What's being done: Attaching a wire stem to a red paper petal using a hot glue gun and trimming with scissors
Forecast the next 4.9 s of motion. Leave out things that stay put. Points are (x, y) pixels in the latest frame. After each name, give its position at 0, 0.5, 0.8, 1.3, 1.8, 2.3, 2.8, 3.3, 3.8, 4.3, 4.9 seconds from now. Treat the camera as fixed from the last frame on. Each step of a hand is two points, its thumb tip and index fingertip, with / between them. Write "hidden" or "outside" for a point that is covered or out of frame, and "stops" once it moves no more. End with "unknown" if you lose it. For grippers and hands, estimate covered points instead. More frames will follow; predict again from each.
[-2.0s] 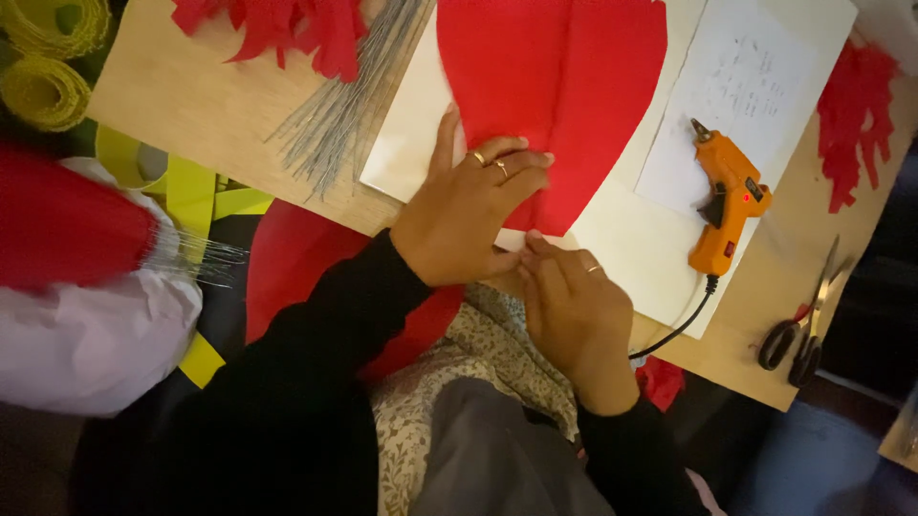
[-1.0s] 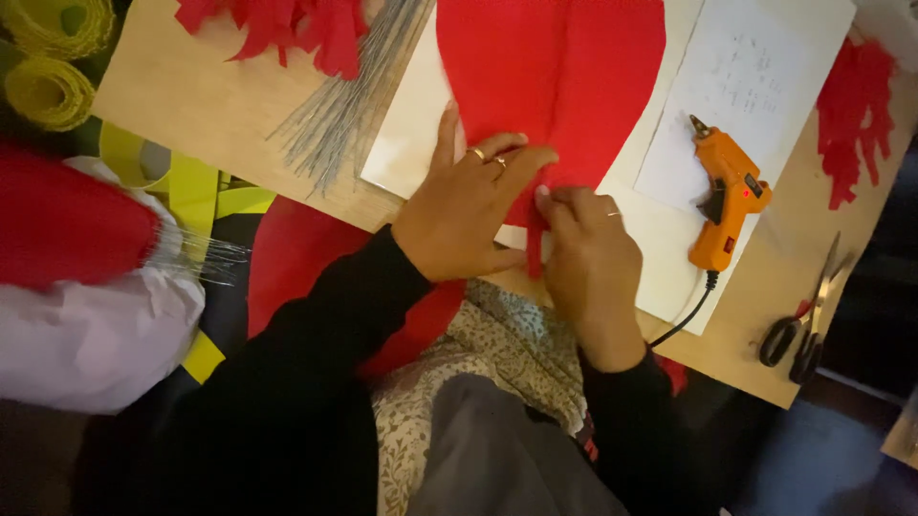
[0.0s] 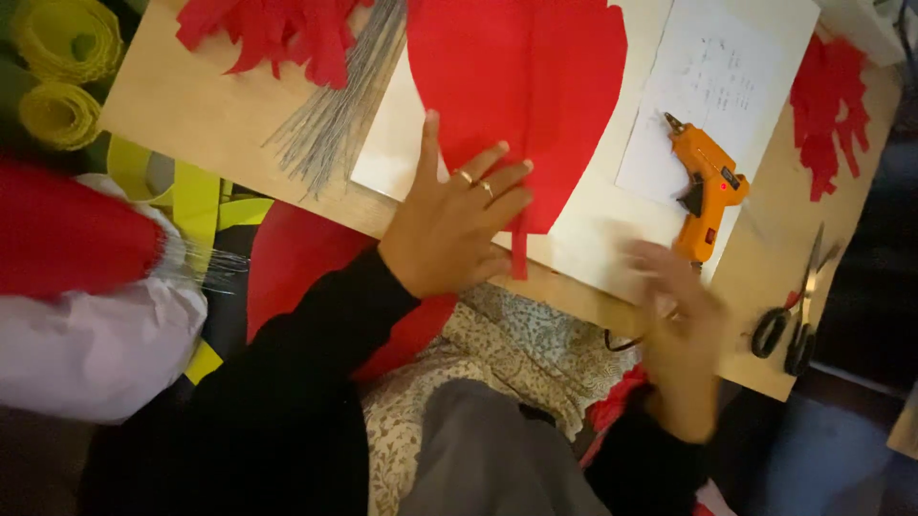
black-handled scissors: (798, 311) (798, 311) (810, 315) (853, 418) (882, 432) (872, 406) (852, 386) (722, 355) (616, 282) (608, 283) (607, 288)
short red paper strip end: (519, 258) (519, 258) (519, 258) (519, 258) hidden hidden hidden hidden (512, 211) stops
left hand: (507, 262)/(530, 193) (503, 267)/(526, 228) (499, 272)/(524, 232) (524, 295)/(535, 253) (525, 260)/(524, 262) (524, 301)/(538, 252) (506, 255)/(517, 253) (516, 218)/(504, 231) (528, 195)/(528, 199) (525, 198)/(520, 202) (523, 193)/(517, 197)
right hand: (650, 286)/(637, 255) (781, 325)/(793, 336) (787, 319)/(797, 338) (858, 426)/(847, 388) (840, 436)/(836, 379) (768, 411)/(805, 348) (743, 405)/(780, 345) (660, 369)/(688, 305) (623, 311)/(605, 252) (616, 308)/(601, 256) (618, 301)/(600, 258)

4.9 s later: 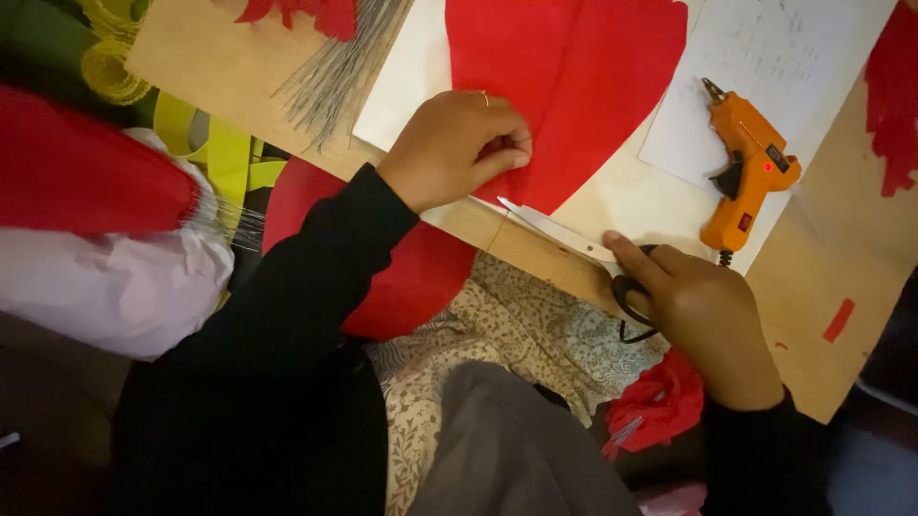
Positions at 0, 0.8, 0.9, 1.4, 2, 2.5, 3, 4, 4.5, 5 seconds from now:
black-handled scissors: (600, 257) (601, 253) (603, 254) (605, 256) (595, 260) (588, 249) (749, 305) (820, 309) stops
short red paper strip end: (514, 175) (518, 175) (516, 175) (518, 174) (518, 173) (516, 172) (511, 94) hidden hidden hidden
left hand: (525, 155)/(519, 159) (526, 153)/(521, 159) (526, 152)/(522, 160) (525, 152)/(519, 158) (526, 150)/(519, 160) (523, 150)/(518, 162) (503, 102)/(506, 115) (527, 256)/(528, 248) (532, 249)/(520, 245) (320, 85)/(325, 77)
right hand: (628, 285)/(611, 235) (634, 290)/(610, 225) (635, 292)/(611, 228) (639, 296)/(611, 236) (618, 299)/(598, 236) (621, 282)/(592, 226) (720, 320)/(745, 242) (803, 315)/(829, 309) (576, 280)/(570, 269) outside

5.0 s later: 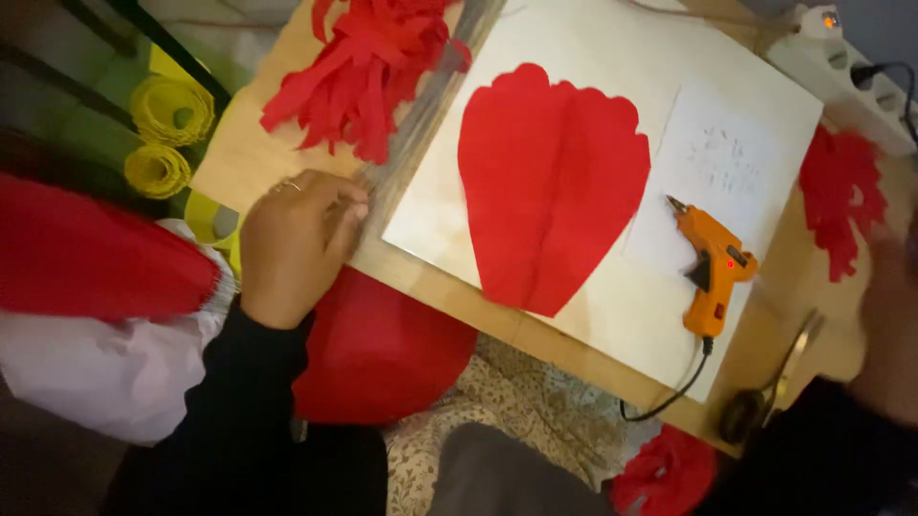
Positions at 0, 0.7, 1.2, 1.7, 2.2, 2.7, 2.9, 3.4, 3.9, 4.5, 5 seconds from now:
thin metal wire stem: hidden hidden hidden (474, 322) (576, 287) (592, 246) (593, 231) (598, 235) (523, 247) (581, 300) (583, 244)
left hand: (360, 210)/(364, 203) (356, 216)/(347, 224) unknown
right hand: (877, 253)/(877, 231) (653, 327)/(651, 317) (650, 363)/(645, 348) (550, 358)/(532, 298) (573, 276)/(569, 268) (614, 208)/(610, 201) (626, 176)/(626, 179) (682, 116)/(663, 118) (516, 298)/(516, 265) (596, 307)/(607, 276) (568, 288)/(581, 253)

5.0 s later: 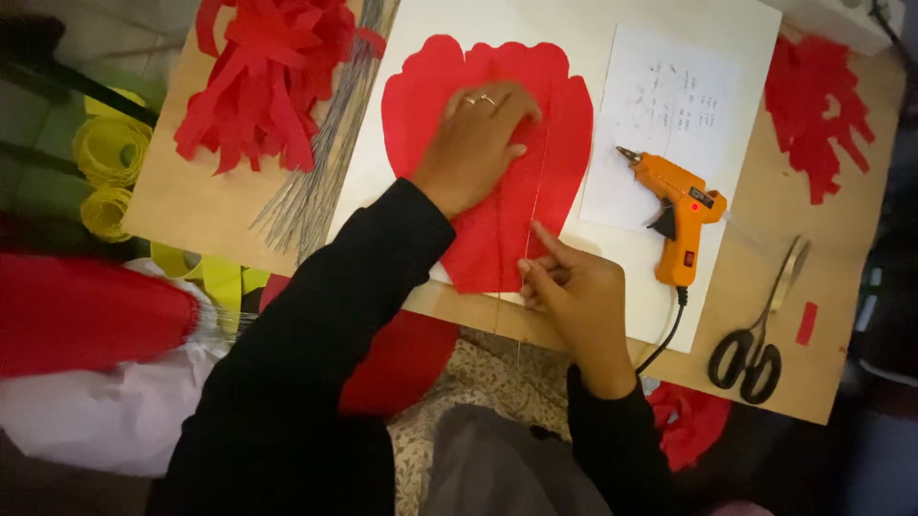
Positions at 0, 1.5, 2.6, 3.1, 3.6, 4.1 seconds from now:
orange hot glue gun: (684, 205) (684, 205) (684, 205) (736, 202) (652, 82) (629, 87)
left hand: (516, 151)/(533, 124) (526, 155)/(549, 113) (538, 201)/(551, 137) (535, 203)/(550, 138) (533, 207)/(549, 139) (536, 211)/(551, 137)
right hand: (523, 265)/(533, 225) (538, 250)/(541, 214) (680, 240)/(707, 246) (711, 253)/(715, 236) (637, 120)/(634, 106) (650, 98)/(617, 126)

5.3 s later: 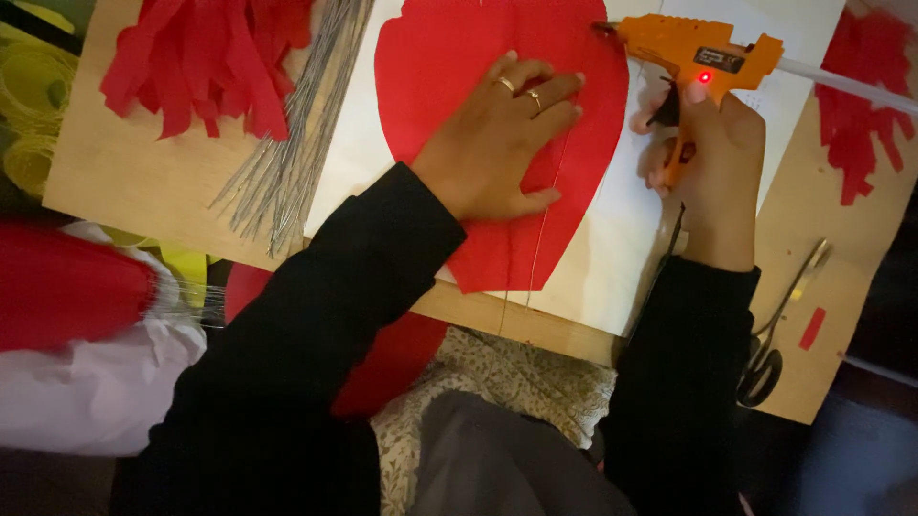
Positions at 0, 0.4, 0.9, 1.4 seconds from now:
right hand: (691, 80)/(656, 101) (690, 83)/(657, 114) (688, 87)/(655, 133) (689, 82)/(660, 129)

